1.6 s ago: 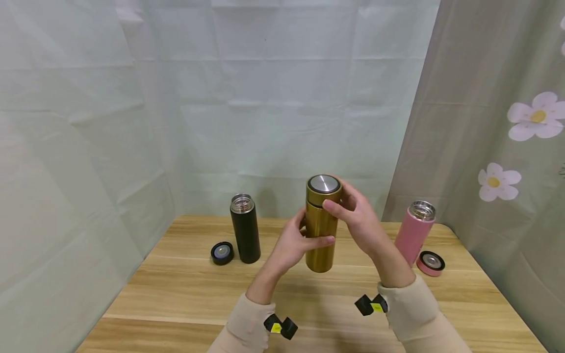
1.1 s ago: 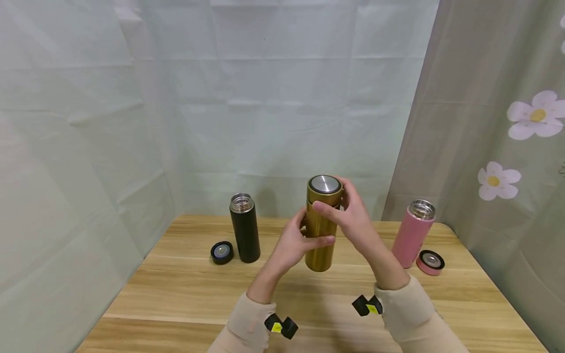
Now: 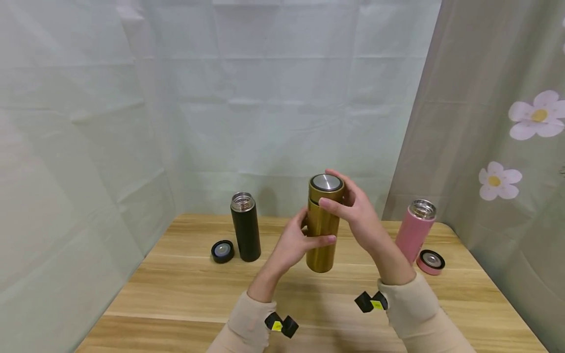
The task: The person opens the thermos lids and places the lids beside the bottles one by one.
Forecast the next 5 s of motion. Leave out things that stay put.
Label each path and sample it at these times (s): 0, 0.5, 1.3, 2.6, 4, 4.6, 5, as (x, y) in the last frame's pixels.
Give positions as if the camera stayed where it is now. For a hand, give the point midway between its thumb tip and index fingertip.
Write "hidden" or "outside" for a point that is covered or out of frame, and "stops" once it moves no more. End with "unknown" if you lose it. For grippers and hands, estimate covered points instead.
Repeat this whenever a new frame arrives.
gold thermos lid: (327, 187) (326, 187) (325, 186) (328, 185) (327, 183) (325, 183) (335, 176)
right hand: (315, 186) (313, 189) (316, 184) (317, 185) (322, 180) (323, 178) (333, 171)

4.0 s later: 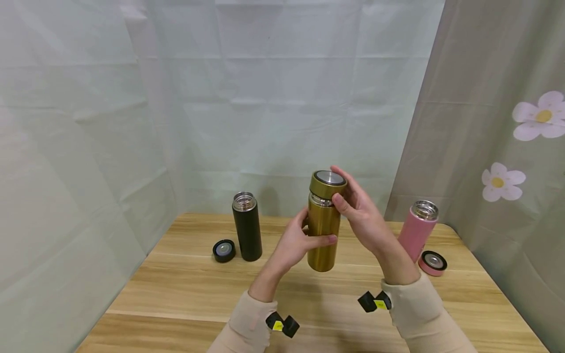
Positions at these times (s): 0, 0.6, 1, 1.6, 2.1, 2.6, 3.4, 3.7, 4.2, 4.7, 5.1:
gold thermos bottle: (323, 231) (324, 231) (324, 232) (321, 228) (313, 222) stops
gold thermos lid: (328, 183) (327, 183) (337, 176) (348, 171) (350, 177) (347, 180) (351, 185) (349, 187) (347, 188) (349, 187) (352, 186)
left hand: (319, 220) (321, 220) (321, 221) (317, 219) (309, 214) stops
right hand: (323, 181) (324, 178) (335, 171) (345, 167) (345, 174) (340, 177) (339, 182) (339, 183) (338, 187) (342, 186) (345, 185)

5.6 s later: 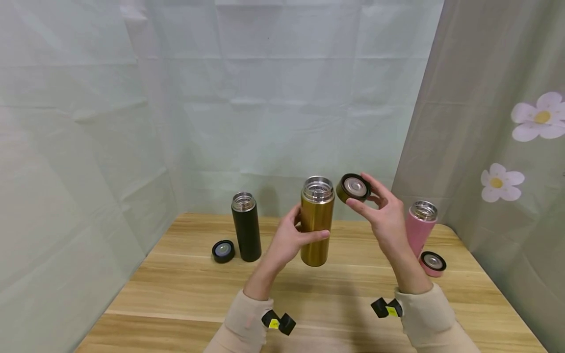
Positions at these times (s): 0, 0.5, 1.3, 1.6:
gold thermos bottle: (316, 225) (323, 229) (340, 233) (361, 236)
gold thermos lid: (354, 188) (361, 191) (390, 199) (403, 203)
left hand: (312, 217) (317, 219) (338, 224) (357, 228)
right hand: (347, 187) (353, 189) (382, 198) (398, 201)

